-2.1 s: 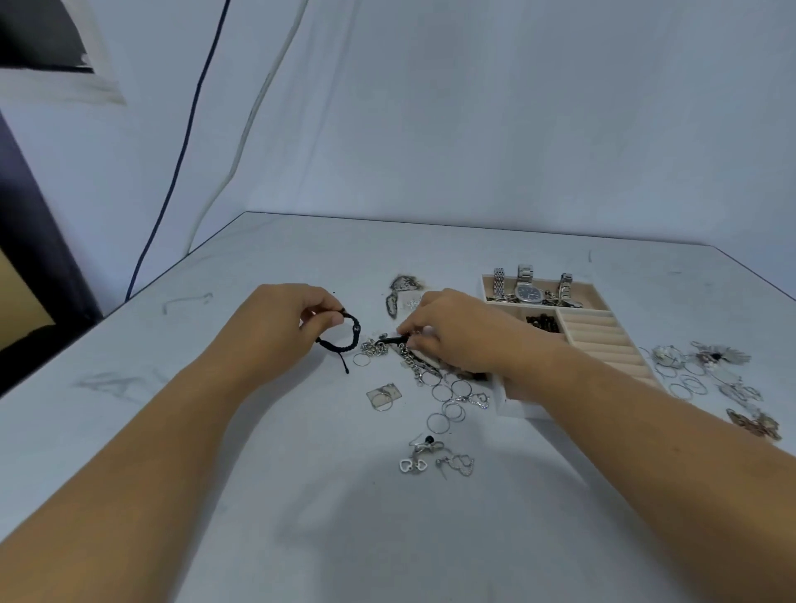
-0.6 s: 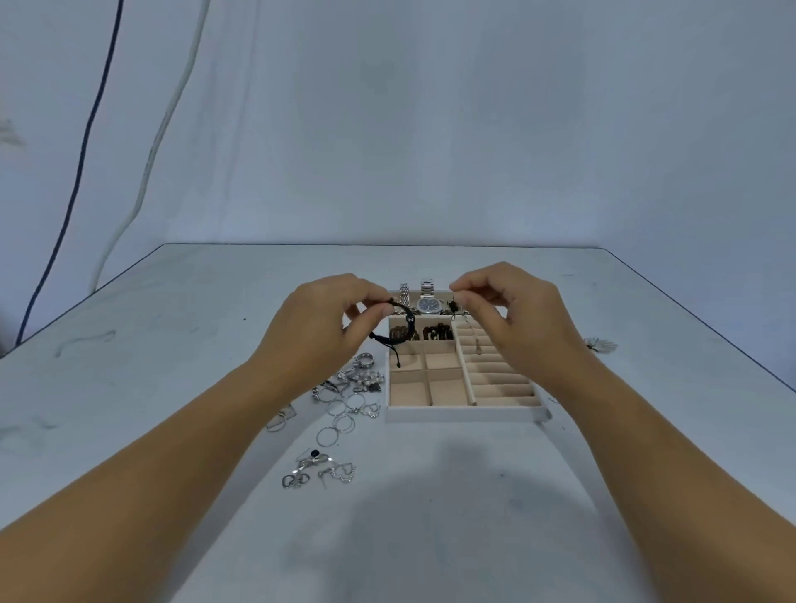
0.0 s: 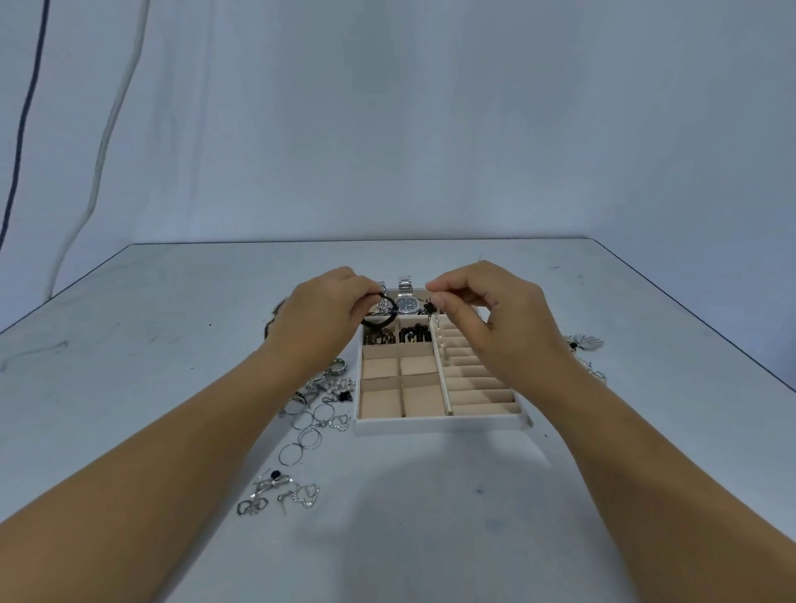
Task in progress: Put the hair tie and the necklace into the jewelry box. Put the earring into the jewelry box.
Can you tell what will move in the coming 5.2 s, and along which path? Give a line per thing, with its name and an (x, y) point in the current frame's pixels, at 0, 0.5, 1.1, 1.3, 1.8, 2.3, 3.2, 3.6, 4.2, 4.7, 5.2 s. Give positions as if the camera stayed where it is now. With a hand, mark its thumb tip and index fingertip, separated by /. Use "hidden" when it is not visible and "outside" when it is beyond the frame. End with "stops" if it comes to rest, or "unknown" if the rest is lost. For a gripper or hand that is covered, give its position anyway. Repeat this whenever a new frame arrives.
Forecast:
black cord bracelet: (381, 312) (390, 328) (383, 327) (383, 331) (380, 337) (375, 330) stops
thin chain with black clover charm: (430, 310) (431, 313) (430, 317) (430, 318) (430, 317) (425, 289) (407, 329) (404, 332) (417, 334) stops
left hand: (376, 295)/(378, 291) (393, 312)/(392, 308) (356, 324)/(395, 292) (362, 323)/(410, 312) (374, 334)/(400, 326) (369, 368)/(377, 323) (368, 388)/(374, 334) (369, 389)/(373, 334) (367, 390)/(373, 334) (273, 356)/(293, 353) (342, 385)/(357, 371)
right hand: (440, 293)/(430, 283) (436, 296)/(429, 286) (437, 299)/(429, 288) (437, 300)/(428, 289) (437, 300)/(428, 291) (432, 274)/(424, 265) (405, 317)/(401, 315) (398, 341)/(400, 363) (438, 374)/(423, 350) stops

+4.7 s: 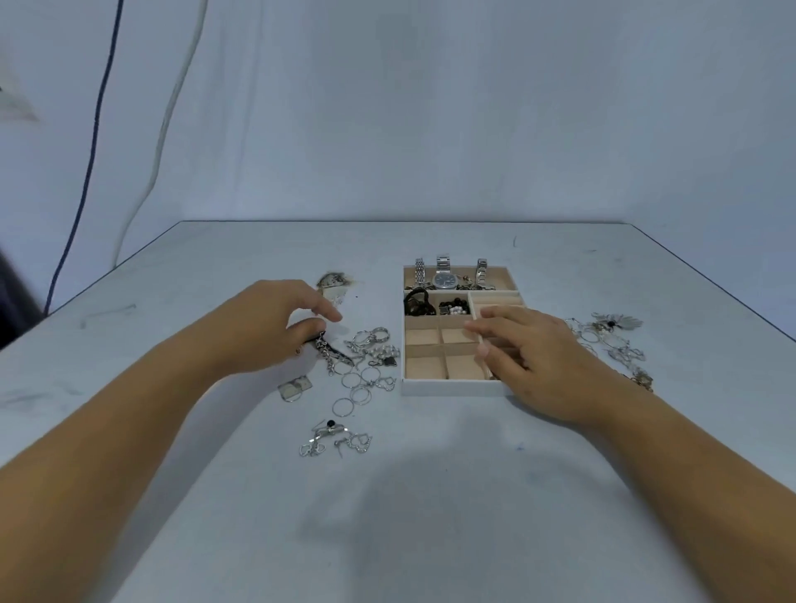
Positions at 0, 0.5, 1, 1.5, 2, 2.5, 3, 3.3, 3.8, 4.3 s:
pearl chain with black charm: (384, 356) (387, 354) (394, 327) (442, 262) (456, 291) (453, 299) (455, 327) (451, 315) (446, 310) (444, 328)
left hand: (325, 320)/(343, 319) (387, 350)/(400, 339) (392, 299)/(395, 303) (434, 228)/(441, 234) (441, 267)/(441, 271) (444, 282)/(442, 281) (447, 348)/(442, 331) (467, 330)/(464, 328) (430, 308)/(432, 315) (430, 300)/(437, 307)
right hand: (481, 341)/(462, 322) (484, 342)/(464, 326) (483, 341)/(464, 325) (507, 344)/(494, 328) (505, 344)/(494, 336) (449, 327)/(451, 322) (456, 307)/(451, 307) (449, 304)/(449, 299) (457, 318)/(464, 321) (447, 329)/(448, 328)

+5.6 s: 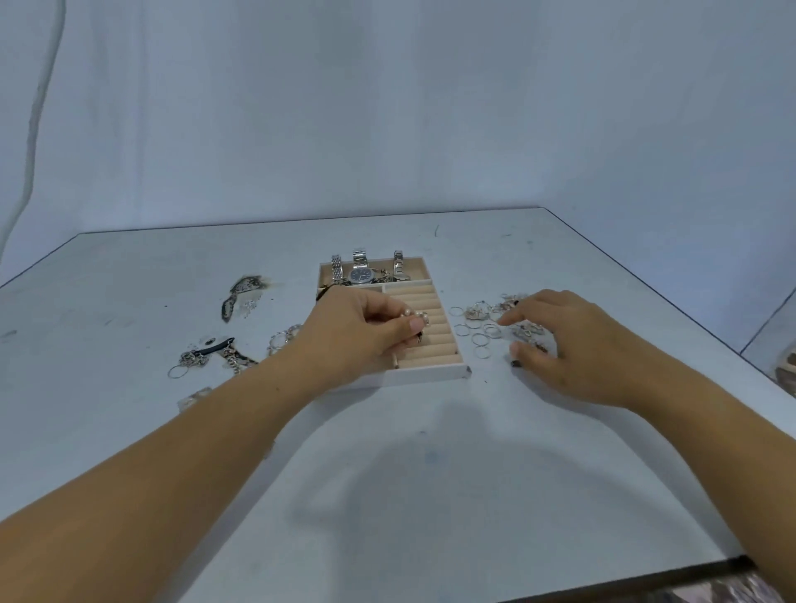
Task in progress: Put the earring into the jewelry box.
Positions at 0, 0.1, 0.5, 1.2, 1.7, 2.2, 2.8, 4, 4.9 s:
pearl chain with black charm: (417, 318) (438, 319) (455, 327) (384, 288) (304, 289) (311, 297) (327, 310) (327, 334) (327, 334)
gold chain necklace: (516, 362) (516, 362) (530, 356) (468, 284) (363, 283) (368, 276) (360, 293) (330, 292) (313, 332)
left hand: (420, 323)/(418, 324) (440, 327)/(441, 327) (460, 330)/(462, 331) (391, 293)/(390, 291) (308, 291)/(309, 291) (314, 298)/(315, 298) (332, 308)/(325, 315) (298, 377)/(300, 313) (298, 377)/(300, 316)
right hand: (508, 346)/(496, 323) (542, 359)/(519, 336) (528, 358)/(518, 339) (471, 280)/(470, 285) (369, 282)/(357, 271) (374, 272)/(367, 256) (369, 273)/(359, 264) (339, 277)/(328, 266) (322, 326)/(353, 353)

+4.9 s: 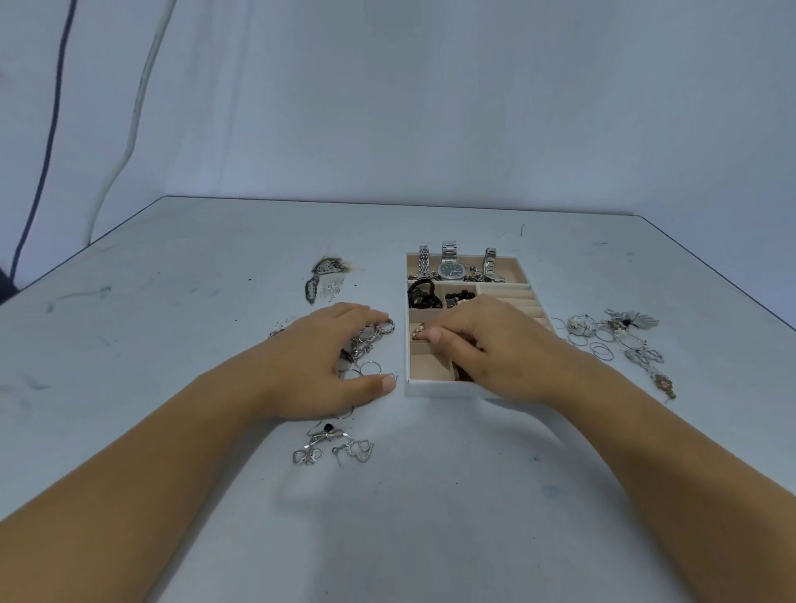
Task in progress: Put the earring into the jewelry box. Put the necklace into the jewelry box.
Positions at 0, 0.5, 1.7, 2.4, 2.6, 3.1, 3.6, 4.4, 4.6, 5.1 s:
silver chain with black bar: (293, 334) (293, 334) (275, 315) (243, 285) (235, 281) (233, 267) (257, 283) (353, 293) (394, 300) (419, 279)
silver heart-charm piece with black stone: (320, 439) (320, 439) (320, 439) (320, 439) (320, 439) (320, 439) (319, 427) (397, 323) (419, 300) (426, 291)
left hand: (396, 376)/(396, 309) (298, 281)/(314, 268) (264, 315)/(263, 318) (230, 282)/(234, 283) (223, 277)/(225, 278) (220, 271)/(226, 269) (245, 286)/(243, 284) (339, 294)/(346, 286) (378, 291)/(383, 280) (400, 292)/(401, 268)
right hand: (428, 324)/(456, 358) (398, 325)/(383, 299) (354, 366)/(345, 339) (309, 373)/(313, 354) (308, 340)/(310, 323) (314, 360)/(304, 360) (317, 406)/(320, 404) (403, 315)/(401, 310) (426, 308)/(424, 300) (431, 298)/(437, 292)

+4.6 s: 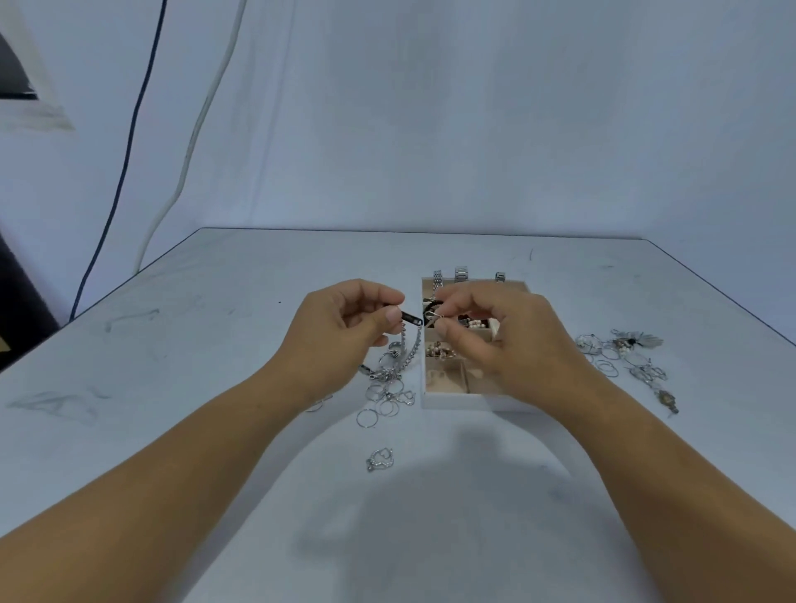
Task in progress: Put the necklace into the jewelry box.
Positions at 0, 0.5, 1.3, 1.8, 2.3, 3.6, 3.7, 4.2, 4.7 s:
silver chain with black bar: (410, 320) (432, 301) (348, 263) (362, 286) (387, 313) (398, 331) (398, 337) (361, 347) (364, 344)
silver heart-charm piece with black stone: (433, 320) (439, 311) (383, 349) (383, 403) (394, 399) stops
left hand: (396, 312)/(401, 302) (415, 312)/(416, 291) (329, 266)/(343, 255) (345, 288)/(356, 279) (379, 313)/(375, 287) (382, 332)/(390, 322) (386, 342)/(395, 341) (347, 350)/(354, 354) (352, 345)/(357, 353)
right hand: (439, 326)/(437, 319) (442, 317)/(448, 311) (386, 344)/(387, 339) (376, 393)/(383, 388) (401, 310)/(399, 313) (413, 319)/(412, 327) (407, 317)/(407, 324) (381, 421)/(376, 410) (381, 390)/(377, 379)

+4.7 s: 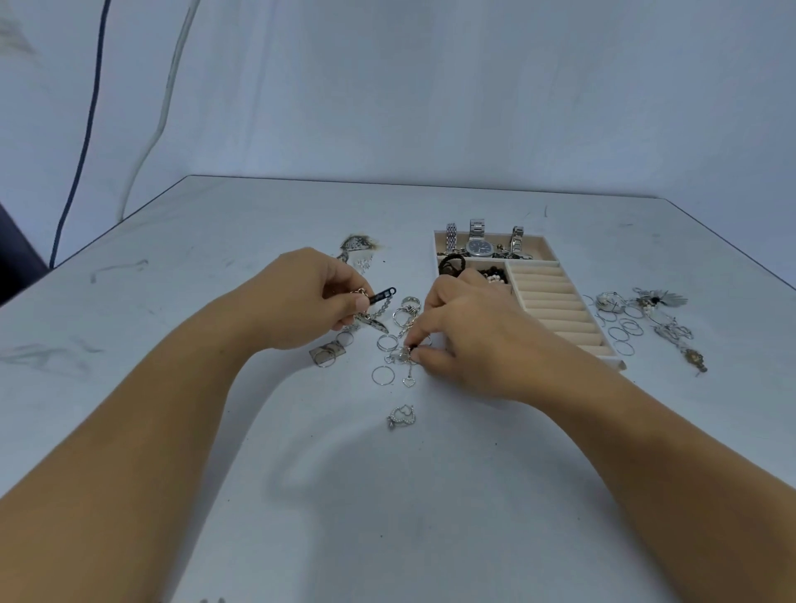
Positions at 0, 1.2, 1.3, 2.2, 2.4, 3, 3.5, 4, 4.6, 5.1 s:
silver chain with black bar: (381, 297) (449, 244) (457, 244) (456, 239) (457, 260) (453, 306) (457, 303) (465, 306) (447, 309) (447, 309)
silver heart-charm piece with black stone: (409, 357) (534, 240) (539, 244) (554, 249) (552, 250) (541, 255) (532, 263) (523, 265) (519, 266) (477, 265)
left hand: (367, 298)/(373, 307) (443, 247)/(453, 251) (455, 249)/(462, 252) (464, 241)/(465, 244) (464, 259)/(468, 262) (464, 289)/(482, 290) (472, 289)/(474, 290) (480, 275)/(467, 285) (476, 289)/(470, 287) (432, 360)/(433, 299)
right hand: (401, 345)/(394, 335) (544, 225)/(537, 225) (547, 237)/(543, 232) (560, 242)/(561, 233) (558, 245)/(556, 236) (550, 250)/(543, 242) (542, 257)/(534, 247) (535, 259)/(526, 249) (528, 260)/(519, 250) (486, 258)/(475, 247)

